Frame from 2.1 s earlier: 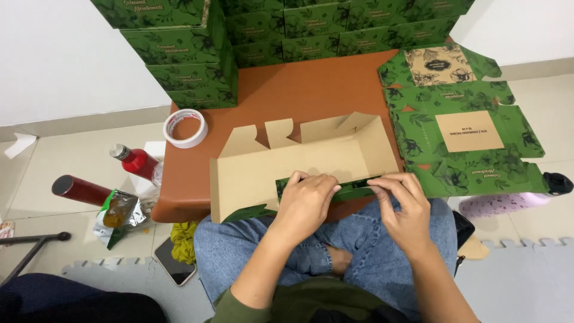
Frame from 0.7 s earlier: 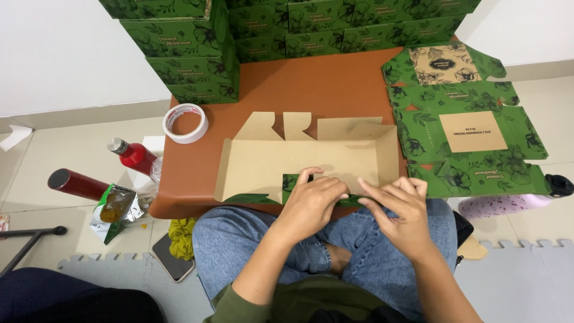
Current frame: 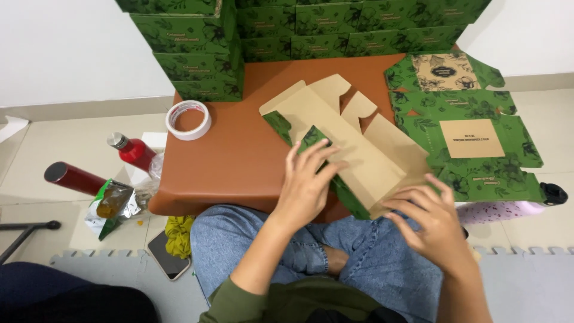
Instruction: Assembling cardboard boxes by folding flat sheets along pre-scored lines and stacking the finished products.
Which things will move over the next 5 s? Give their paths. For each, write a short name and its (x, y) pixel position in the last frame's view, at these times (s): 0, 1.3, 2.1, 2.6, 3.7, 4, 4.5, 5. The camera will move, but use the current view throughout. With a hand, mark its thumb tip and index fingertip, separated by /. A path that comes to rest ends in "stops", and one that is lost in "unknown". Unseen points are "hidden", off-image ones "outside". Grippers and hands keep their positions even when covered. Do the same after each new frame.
green floral cardboard box: (345, 151) (324, 150) (321, 143) (316, 154) (312, 153) (315, 150) (321, 144) (321, 135)
left hand: (327, 173)/(344, 165) (314, 237)/(305, 232) (303, 201)/(296, 200) (261, 200)/(255, 197) (279, 196)/(271, 198) (282, 189)/(275, 196) (302, 192)/(293, 197) (321, 210)/(306, 193)
right hand: (386, 217)/(384, 206) (346, 192)/(342, 184) (333, 180)/(331, 182) (296, 190)/(293, 189) (350, 191)/(343, 165) (351, 177)/(341, 179) (336, 172)/(326, 176) (329, 176)/(327, 183)

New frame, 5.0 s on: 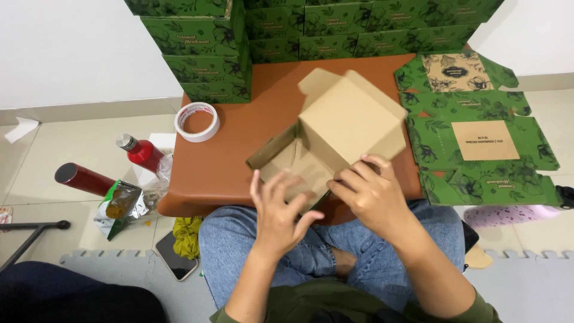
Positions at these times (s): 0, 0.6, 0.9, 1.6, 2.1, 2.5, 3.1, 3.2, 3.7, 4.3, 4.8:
green floral cardboard box: (327, 139) (345, 129) (352, 128) (337, 132) (335, 131) (332, 132) (335, 130) (338, 131) (345, 138) (342, 132) (344, 155)
left hand: (327, 215)/(312, 198) (315, 205)/(335, 188) (326, 148)/(337, 134) (293, 148)/(295, 146) (315, 156)/(314, 156) (310, 157)/(309, 160) (331, 171)/(329, 173) (334, 171)/(332, 172) (320, 197)/(318, 192) (301, 160)/(301, 151) (291, 133)/(296, 114)
right hand: (336, 181)/(334, 187) (348, 196)/(351, 176) (350, 183)/(351, 182) (355, 178)/(358, 183) (349, 183)/(356, 186) (352, 182)/(360, 186) (346, 186)/(355, 192) (343, 187)/(351, 191) (365, 197)/(359, 189) (396, 94)/(413, 63) (397, 142)/(396, 108)

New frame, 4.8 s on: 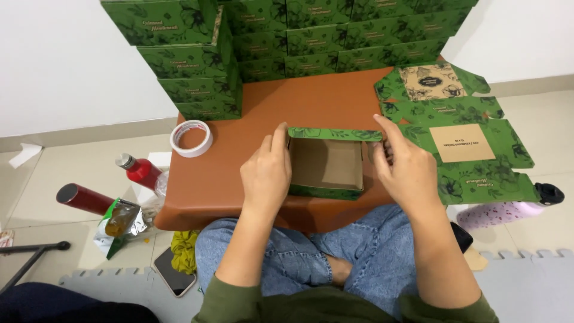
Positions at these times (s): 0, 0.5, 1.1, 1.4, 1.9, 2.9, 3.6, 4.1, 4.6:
green floral cardboard box: (330, 161) (330, 160) (324, 170) (321, 169) (320, 168) (321, 171) (269, 102) outside outside
left hand: (279, 144)/(283, 125) (280, 131)/(284, 116) (276, 162)/(277, 144) (279, 178)/(280, 156) (277, 187)/(288, 169) (291, 204)/(288, 192) (235, 142)/(228, 124) outside (146, 24)/outside
right hand: (379, 147)/(375, 116) (384, 136)/(374, 115) (366, 164)/(360, 133) (366, 185)/(354, 155) (366, 189)/(356, 166) (360, 209)/(358, 197) (321, 143)/(321, 127) (199, 22)/outside (201, 29)/outside

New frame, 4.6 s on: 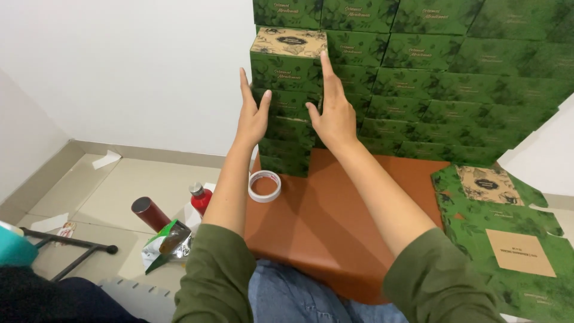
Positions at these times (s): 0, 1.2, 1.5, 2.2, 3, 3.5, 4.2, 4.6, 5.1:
green floral cardboard box: (288, 57) (284, 58) (282, 59) (280, 85) stops
flat green cardboard box blank: (511, 238) (511, 238) (511, 238) (511, 238) (511, 238) (523, 253) (521, 253) outside (415, 223)
left hand: (268, 94)/(241, 70) (274, 152)/(254, 140) (270, 147)/(256, 141) (266, 151)/(251, 143) (391, 316)/(388, 280) (492, 308)/(469, 262) (493, 314)/(468, 259) (504, 317)/(476, 251) (386, 309)/(408, 286)
right hand: (312, 107)/(325, 58) (301, 158)/(315, 144) (299, 159)/(314, 144) (298, 168)/(319, 148) outside/(510, 305) outside/(504, 301) (521, 321)/(524, 314) outside (511, 304)/(530, 294)

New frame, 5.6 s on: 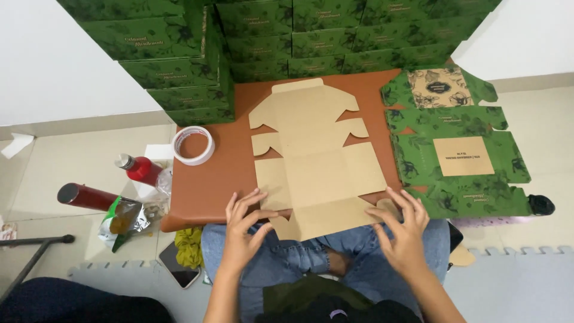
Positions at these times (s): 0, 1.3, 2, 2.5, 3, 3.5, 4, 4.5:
flat green cardboard box blank: (316, 161) (319, 140) (321, 144) (319, 173) (320, 162) (321, 163) (318, 164) (324, 162)
left hand: (278, 227)/(277, 216) (303, 196)/(301, 168) (309, 207)/(299, 169) (267, 242)/(282, 227) (275, 174)/(261, 151) (272, 175)/(260, 155) (270, 172)/(260, 153) (296, 116)/(296, 102)
right hand: (372, 224)/(369, 211) (325, 198)/(330, 171) (320, 196)/(320, 169) (379, 237)/(365, 218) (361, 172)/(380, 143) (273, 179)/(277, 152) (350, 175)/(355, 151) (335, 208)/(342, 191)

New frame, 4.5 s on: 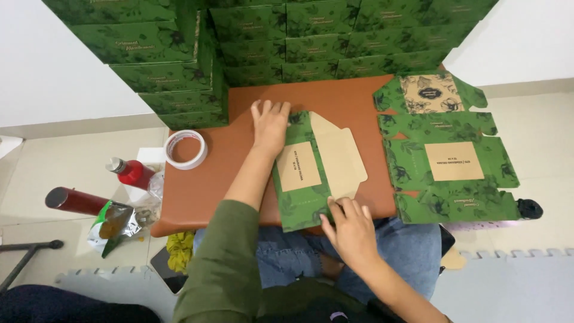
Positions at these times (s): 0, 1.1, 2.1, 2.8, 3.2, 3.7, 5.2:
flat green cardboard box blank: (314, 168) (309, 168) (308, 175) (294, 183) (298, 185) (299, 183) (303, 142)
left hand: (286, 122)/(286, 107) (320, 179)/(314, 154) (262, 197)/(250, 175) (273, 202)/(270, 177) (277, 201)/(270, 177) (279, 201)/(271, 176) (292, 192)/(289, 162)
right hand: (324, 216)/(331, 198) (327, 153)/(339, 132) (381, 165)/(388, 151) (293, 195)/(292, 169) (292, 154)/(301, 129) (306, 175)/(314, 148) (340, 155)/(338, 133)

